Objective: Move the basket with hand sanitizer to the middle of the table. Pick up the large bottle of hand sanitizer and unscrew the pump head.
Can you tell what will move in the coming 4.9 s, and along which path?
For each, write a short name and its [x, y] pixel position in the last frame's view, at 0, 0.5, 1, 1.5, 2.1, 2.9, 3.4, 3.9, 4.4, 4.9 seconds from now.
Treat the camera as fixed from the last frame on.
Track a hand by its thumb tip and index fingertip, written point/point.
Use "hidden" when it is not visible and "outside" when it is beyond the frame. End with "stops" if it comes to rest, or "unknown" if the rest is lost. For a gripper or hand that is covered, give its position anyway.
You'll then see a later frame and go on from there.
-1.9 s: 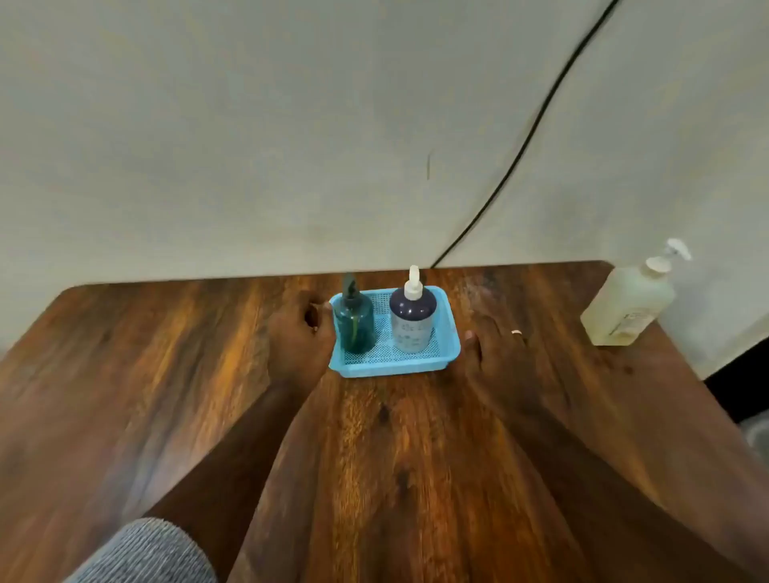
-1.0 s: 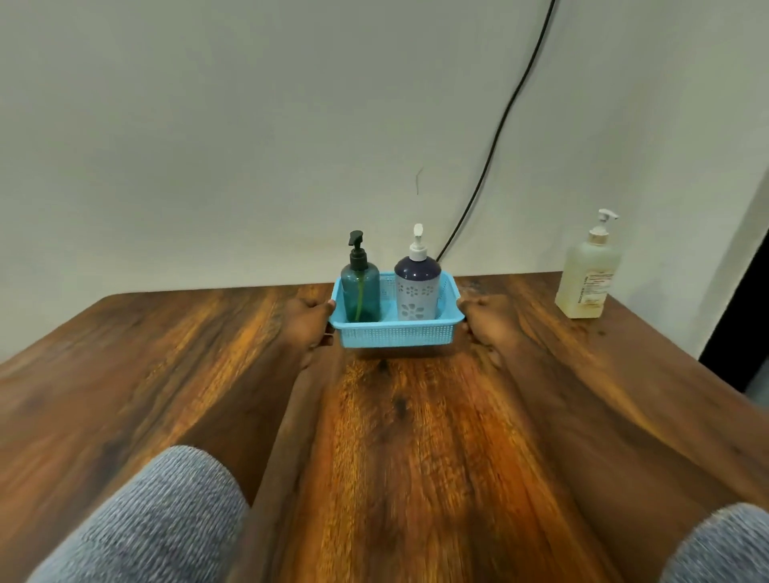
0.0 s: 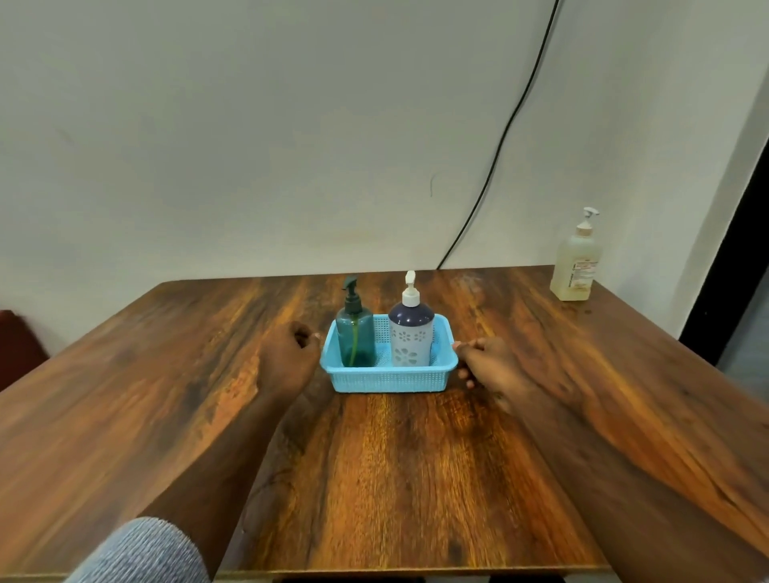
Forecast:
large translucent sanitizer bottle: [576, 267] [576, 267] [576, 267] [575, 270] [574, 289] [548, 378] [532, 376] [525, 367] stops
white pump head with long tube: [585, 225] [585, 225] [585, 225] [585, 226] [583, 243] [560, 317] [551, 313] [539, 305] stops
left hand: [316, 335]/[317, 337] [474, 306]/[468, 314] [535, 275]/[539, 281] [535, 268]/[539, 272] [536, 287]/[541, 288] [562, 411]/[539, 345] [557, 400]/[527, 336] [537, 390]/[523, 338] stops
right hand: [457, 342]/[454, 357] [508, 321]/[502, 323] [588, 294]/[597, 291] [564, 266]/[602, 257] [561, 282]/[598, 269] [526, 379]/[578, 347] [530, 314]/[547, 313] [529, 304]/[531, 298] [533, 307]/[548, 304] [539, 308]/[544, 303]

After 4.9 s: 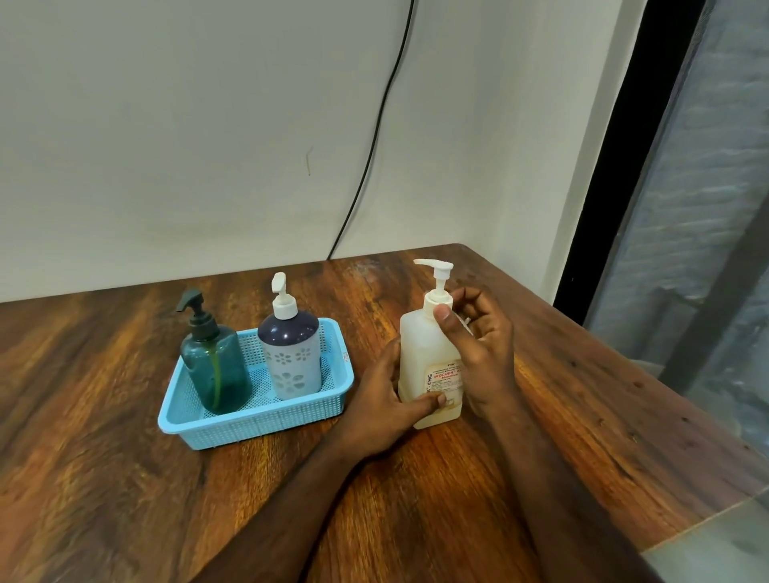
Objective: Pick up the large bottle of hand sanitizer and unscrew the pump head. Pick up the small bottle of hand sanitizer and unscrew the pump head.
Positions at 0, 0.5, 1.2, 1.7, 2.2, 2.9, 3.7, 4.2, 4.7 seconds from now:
white pump head with long tube: [439, 296] [440, 295] [440, 295] [448, 291] [486, 241] [523, 276] [555, 367] [554, 379] [554, 379]
left hand: [443, 395]/[426, 337] [450, 393]/[414, 327] [448, 387]/[415, 329] [448, 386]/[416, 328] [443, 382]/[412, 325] [440, 381]/[408, 329] [444, 380]/[399, 316] [423, 377]/[401, 346] [305, 372]/[290, 371]
right hand: [439, 305]/[443, 298] [436, 304]/[445, 296] [452, 301]/[462, 282] [440, 301]/[465, 281] [469, 257]/[493, 245] [507, 280]/[519, 265] [540, 360]/[551, 356] [503, 351]/[508, 344] [364, 366]/[374, 363]

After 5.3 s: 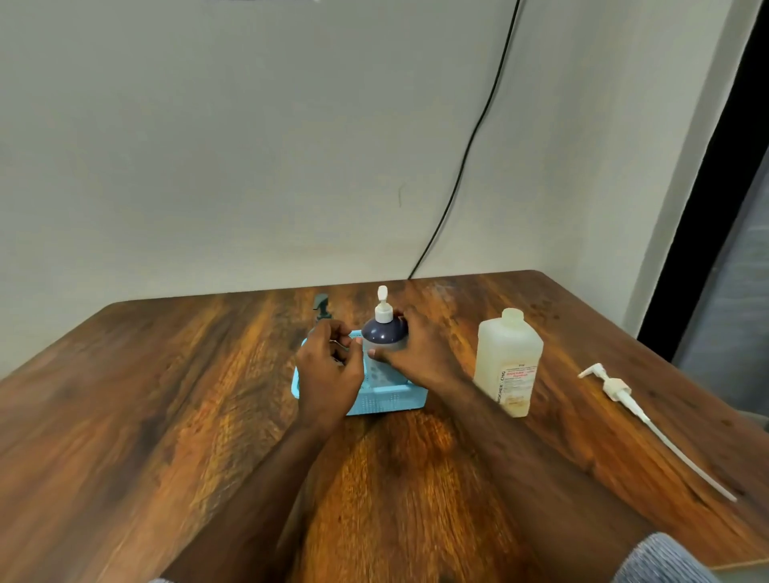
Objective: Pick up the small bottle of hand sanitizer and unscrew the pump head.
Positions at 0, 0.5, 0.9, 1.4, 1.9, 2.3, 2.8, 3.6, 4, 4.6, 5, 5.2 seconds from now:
small purple bottle with floral label: [386, 350] [406, 324] [416, 402] [415, 411] [412, 410] [414, 411] [413, 410] [412, 412] [412, 411] [412, 410] [416, 413] [418, 413]
white pump head with short tube: [383, 310] [420, 274] [418, 337] [414, 359] [415, 356] [417, 357] [415, 359] [413, 360] [414, 358] [415, 351] [457, 297] [515, 251]
left hand: [356, 339]/[352, 335] [388, 348]/[377, 345] [408, 410]/[391, 380] [419, 418]/[393, 355] [429, 395]/[413, 354] [426, 392]/[413, 358] [423, 390]/[410, 353] [420, 389]/[408, 353] [420, 388]/[407, 353] [420, 389]/[406, 353] [426, 398]/[413, 357] [430, 398]/[414, 357]
right hand: [366, 352]/[388, 315] [392, 321]/[425, 275] [398, 390]/[426, 337] [400, 408]/[422, 353] [396, 359]/[417, 338] [403, 364]/[415, 351] [414, 365]/[429, 333] [421, 358]/[429, 332] [416, 361]/[433, 331] [413, 360]/[437, 335] [455, 308]/[484, 285] [518, 262]/[548, 244]

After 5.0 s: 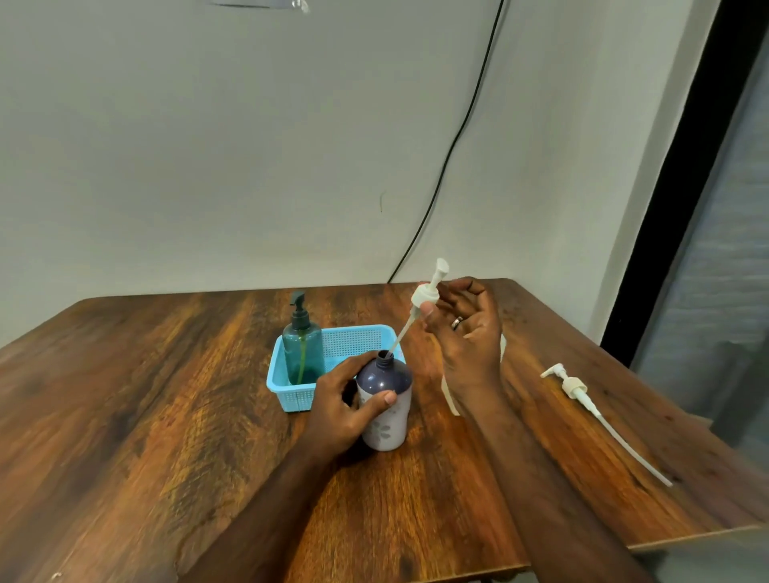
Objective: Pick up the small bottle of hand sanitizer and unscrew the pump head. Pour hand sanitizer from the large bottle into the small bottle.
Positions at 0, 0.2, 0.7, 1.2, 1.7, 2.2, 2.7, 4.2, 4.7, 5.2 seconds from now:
small purple bottle with floral label: [384, 404] [385, 403] [384, 402] [380, 400] [380, 400] [382, 401] [377, 392] [378, 371] stops
large translucent sanitizer bottle: [469, 370] [469, 370] [469, 370] [469, 370] [469, 370] [473, 364] [444, 356] [429, 332] stops
white pump head with short tube: [425, 296] [477, 254] [478, 414] [499, 433] [493, 430] stops
left hand: [394, 391]/[383, 351] [397, 390]/[384, 351] [407, 414]/[375, 348] [399, 410]/[376, 362] [397, 414]/[374, 360] [402, 411]/[376, 358] [398, 395]/[370, 351] [403, 366]/[381, 333] [404, 366]/[379, 337] [403, 367]/[378, 340]
right hand: [421, 305]/[448, 283] [477, 262]/[504, 247] [478, 427]/[470, 402] [501, 441]/[490, 422] [489, 405]/[508, 380] [452, 380]/[471, 339] [427, 367]/[451, 330] [416, 356]/[436, 311] [428, 363]/[442, 325] [427, 358]/[449, 324]

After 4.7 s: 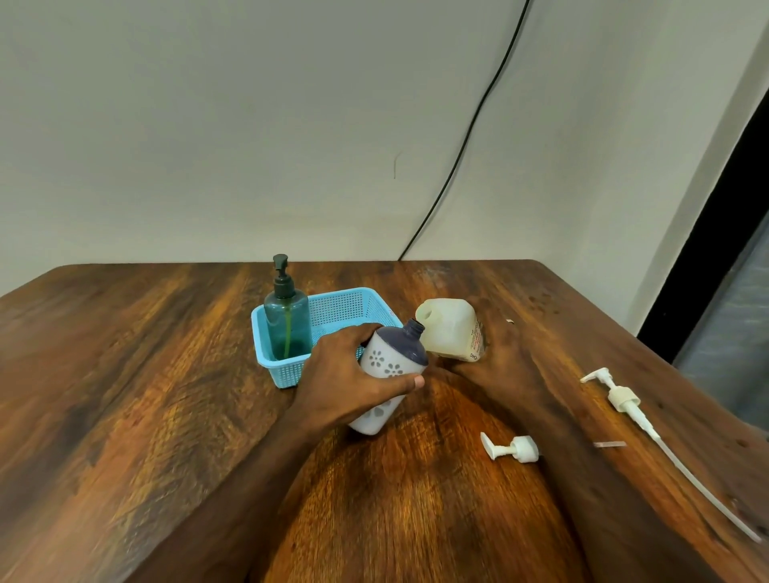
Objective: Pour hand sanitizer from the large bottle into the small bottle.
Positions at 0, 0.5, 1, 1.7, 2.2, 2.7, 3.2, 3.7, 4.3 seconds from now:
left hand: [420, 372]/[390, 330] [419, 372]/[388, 332] [417, 372]/[390, 333] [416, 371]/[391, 330] [415, 371]/[392, 331] [416, 374]/[392, 331] [413, 379]/[394, 331] [411, 383]/[394, 332] [407, 389]/[394, 335]
right hand: [447, 363]/[466, 316] [447, 357]/[474, 316] [440, 347]/[467, 303] [444, 347]/[470, 298] [444, 345]/[468, 297] [443, 344]/[468, 297] [445, 344]/[466, 297] [442, 348]/[464, 298] [439, 350]/[461, 298]

